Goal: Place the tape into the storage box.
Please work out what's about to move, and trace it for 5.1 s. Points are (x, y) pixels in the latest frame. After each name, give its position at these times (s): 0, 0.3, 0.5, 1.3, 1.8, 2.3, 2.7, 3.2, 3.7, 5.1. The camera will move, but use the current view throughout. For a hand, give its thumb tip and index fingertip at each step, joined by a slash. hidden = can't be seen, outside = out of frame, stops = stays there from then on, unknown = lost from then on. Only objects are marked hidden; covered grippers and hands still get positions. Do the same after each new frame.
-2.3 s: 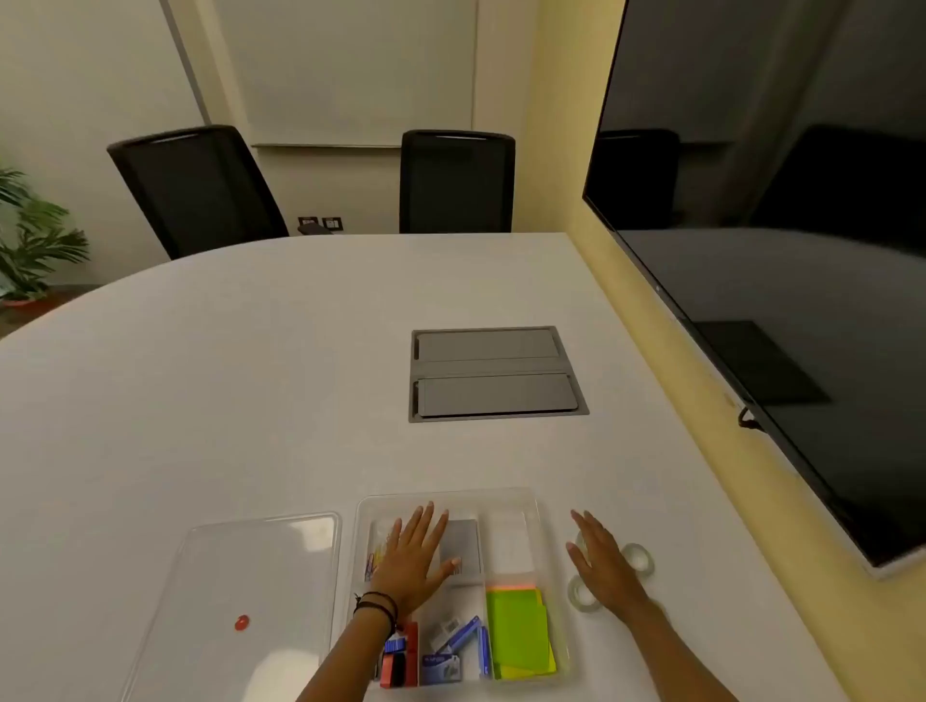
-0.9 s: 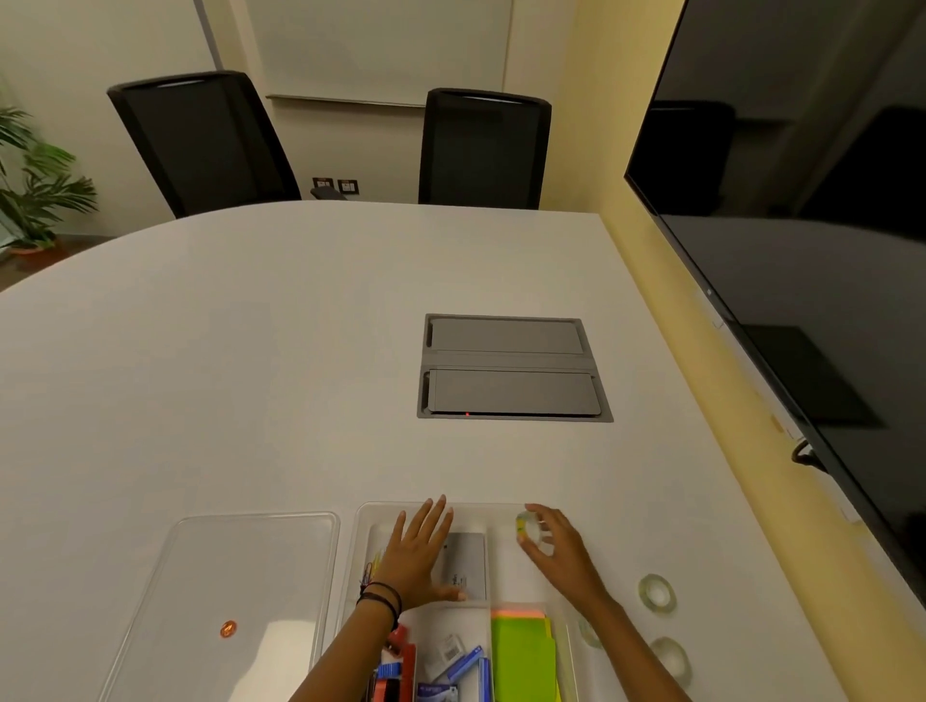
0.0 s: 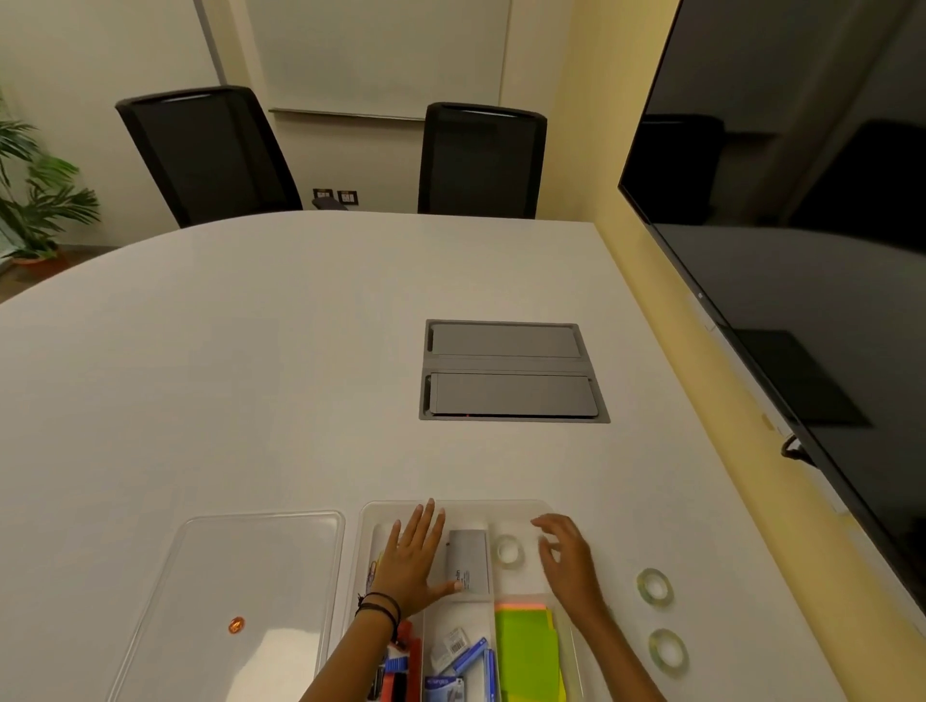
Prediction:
clear tape roll: (595, 623) (595, 623) (598, 629) (519, 557) (508, 577) stops
clear tape roll: (667, 651) (667, 651) (667, 651) (667, 651) (667, 651) (662, 653) (658, 654) (615, 572) (533, 532) hidden
left hand: (469, 598)/(435, 531) (454, 595)/(425, 530) (443, 590)/(419, 542) (447, 626)/(415, 549) (442, 621)/(421, 558) stops
right hand: (546, 539)/(532, 525) (604, 614)/(596, 587) (595, 654)/(588, 609) (506, 565)/(516, 539) (514, 568)/(512, 550) (658, 631)/(658, 609) (654, 688)/(657, 642) (599, 574)/(624, 558) (524, 541)/(535, 514) (528, 575)/(522, 544)

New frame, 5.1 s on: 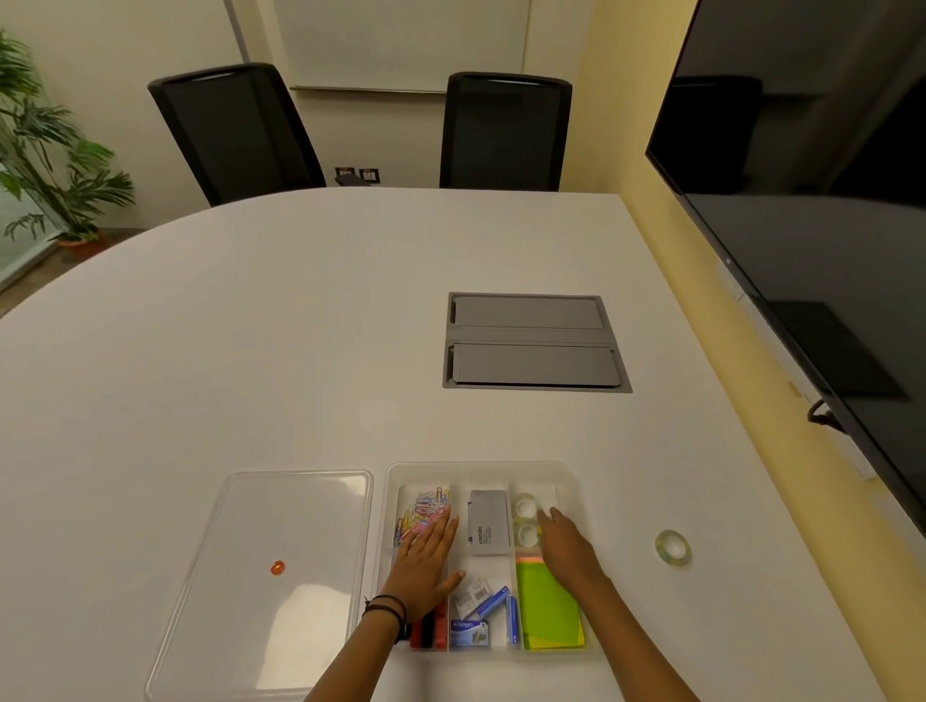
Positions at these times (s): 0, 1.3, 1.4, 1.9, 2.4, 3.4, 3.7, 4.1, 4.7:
clear tape roll: (673, 547) (639, 545) (626, 548) (586, 480) (535, 497) (531, 493) (523, 498) stops
left hand: (464, 567)/(449, 513) (481, 542)/(469, 462) stops
right hand: (547, 530)/(542, 502) (644, 562)/(635, 521) (634, 567)/(622, 529) (579, 485)/(587, 467) (550, 503)/(534, 479) (531, 498)/(526, 475) (518, 502)/(522, 476) (512, 510)/(523, 478) (519, 510)/(518, 480)

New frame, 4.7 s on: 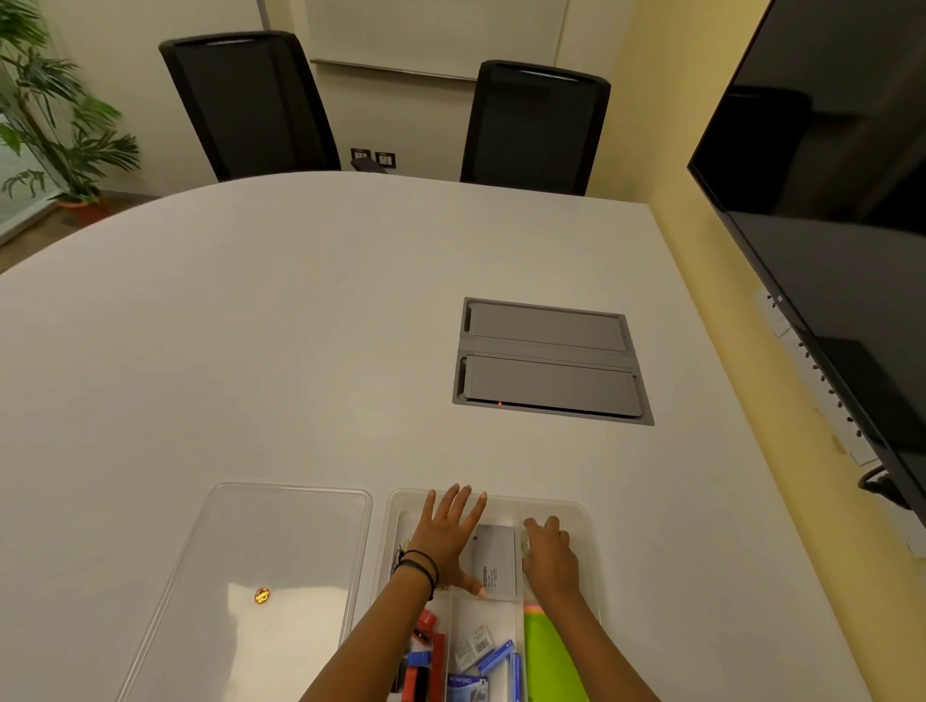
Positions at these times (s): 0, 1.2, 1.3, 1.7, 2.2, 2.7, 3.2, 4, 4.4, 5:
left hand: (483, 585)/(481, 492) (481, 585)/(479, 491) (481, 584)/(479, 491) (482, 586)/(480, 492) (483, 585)/(479, 491) (482, 585)/(478, 492) (483, 585)/(479, 492) (484, 586)/(480, 492) (483, 584)/(479, 493) (483, 562)/(477, 485)
right hand: (528, 551)/(528, 516) (525, 543)/(530, 509) (530, 540)/(536, 505) (562, 556)/(554, 527) (553, 560)/(549, 536) (517, 575)/(540, 573) (533, 579)/(541, 566) (535, 542)/(533, 513) (531, 540)/(528, 513) (524, 535)/(526, 496)

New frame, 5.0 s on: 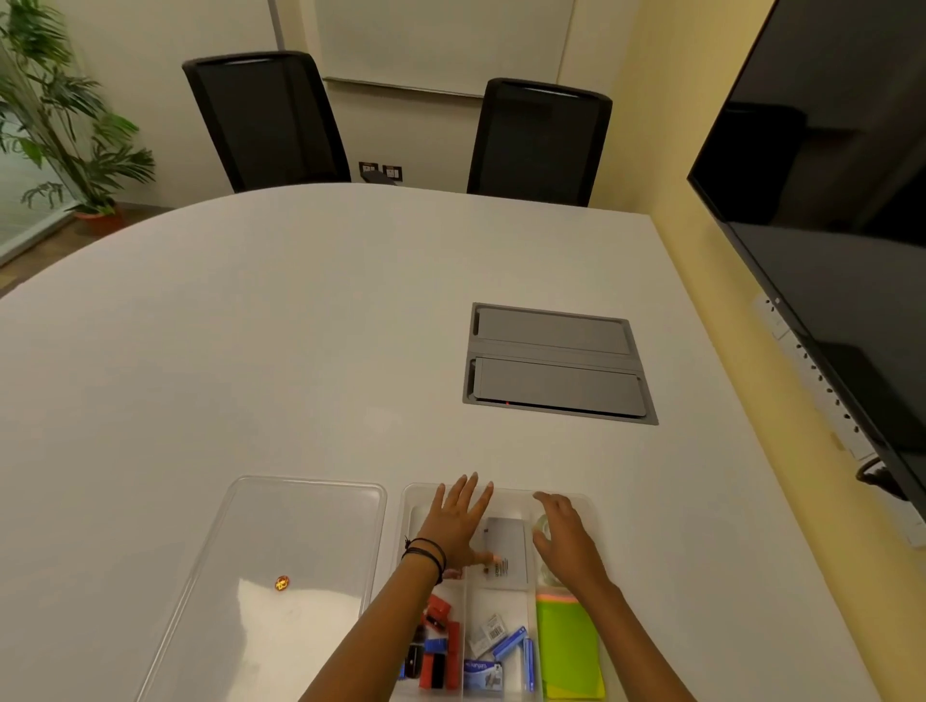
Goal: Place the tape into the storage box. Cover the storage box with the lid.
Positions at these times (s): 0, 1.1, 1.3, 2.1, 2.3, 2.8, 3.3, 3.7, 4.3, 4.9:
clear plastic lid with red sticker: (282, 582) (282, 582) (282, 582) (287, 581) (283, 583) (269, 563) (232, 535) (291, 541) (450, 622) (526, 550)
left hand: (495, 553)/(488, 479) (212, 620)/(196, 592) (198, 651)/(178, 623) (193, 645)/(169, 623) (169, 639)/(166, 630) (130, 586)/(139, 578) (109, 547)/(113, 529) (131, 561)/(134, 522) (303, 595)/(313, 561) (398, 572)/(397, 526)
right hand: (535, 527)/(535, 490) (361, 638)/(345, 613) (355, 657)/(340, 636) (356, 693)/(347, 679) (351, 690)/(337, 678) (360, 600)/(354, 574) (461, 561)/(447, 539) (522, 559)/(534, 505) (597, 576)/(599, 554) (658, 580)/(660, 566)

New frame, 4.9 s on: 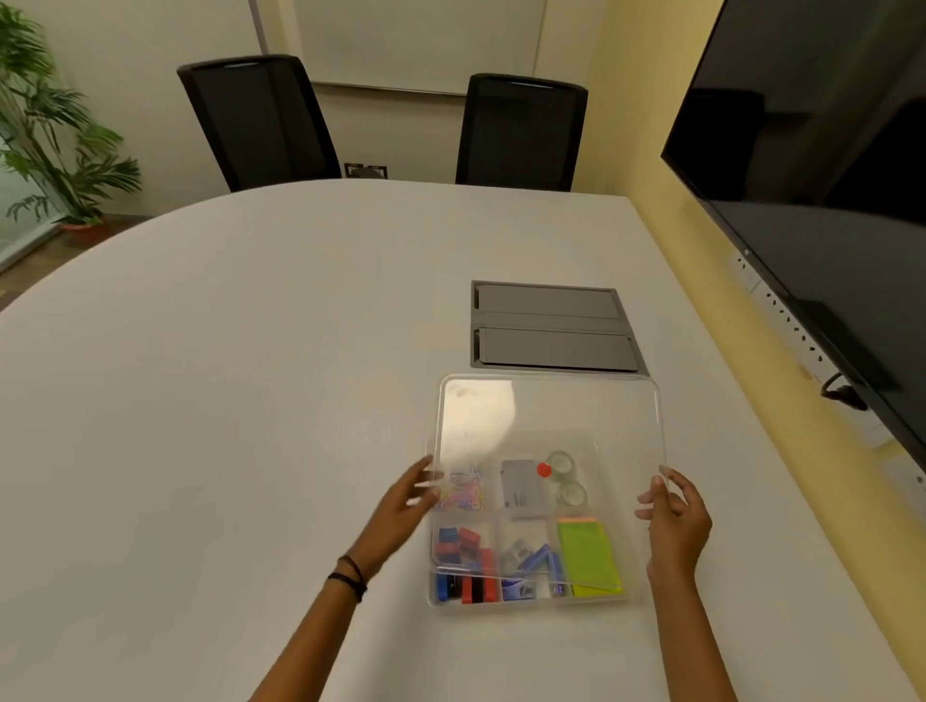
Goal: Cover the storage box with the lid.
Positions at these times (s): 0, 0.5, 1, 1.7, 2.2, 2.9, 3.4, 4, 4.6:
clear plastic lid with red sticker: (544, 470) (538, 503) (526, 499) (515, 511) (508, 520) stops
left hand: (437, 487)/(432, 453) (466, 523)/(437, 484) (467, 510)/(454, 477) (446, 521)/(435, 486) (415, 523)/(410, 505) (419, 437)/(423, 444) (419, 437)/(422, 445) (419, 440)/(424, 449) (420, 441)/(429, 451)
right hand: (659, 478)/(659, 468) (633, 506)/(634, 501) (619, 517)/(620, 513) (610, 526)/(609, 527) (603, 531)/(607, 536) (595, 468)/(593, 467) (593, 460)/(590, 464) (592, 462)/(588, 465) (588, 460)/(583, 457)

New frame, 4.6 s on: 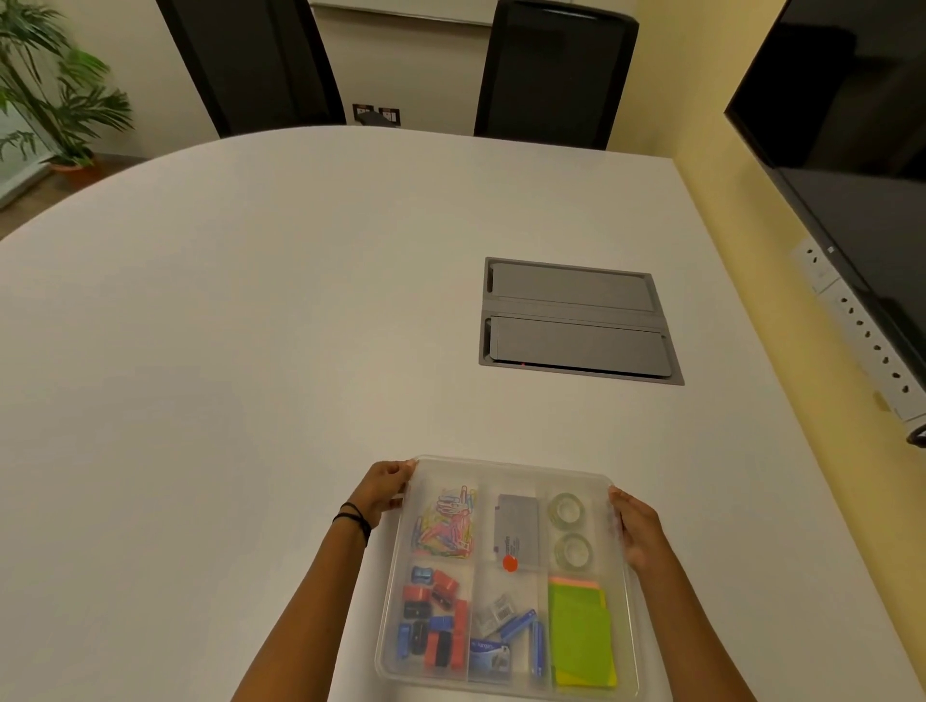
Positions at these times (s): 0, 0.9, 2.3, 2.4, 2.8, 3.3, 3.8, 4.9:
clear plastic lid with red sticker: (509, 563) (512, 561) (508, 528) (509, 528) (508, 534) (506, 537) (505, 538) (513, 562)
clear compartment storage box with stationery: (512, 570) (512, 570) (511, 542) (512, 541) (510, 549) (508, 552) (507, 551) (517, 575)
left hand: (414, 461)/(425, 471) (400, 529)/(401, 556) (403, 497)/(404, 516) (404, 498)/(403, 510) (411, 517)/(400, 503) (402, 544)/(395, 529) (408, 548)/(394, 530) (479, 641)/(477, 562)
right hand: (608, 493)/(603, 490) (616, 548)/(628, 585) (610, 538)/(622, 573) (612, 547)/(621, 582) (617, 566)/(622, 608) (616, 569)/(625, 611) (619, 574)/(620, 601) (575, 596)/(577, 550)

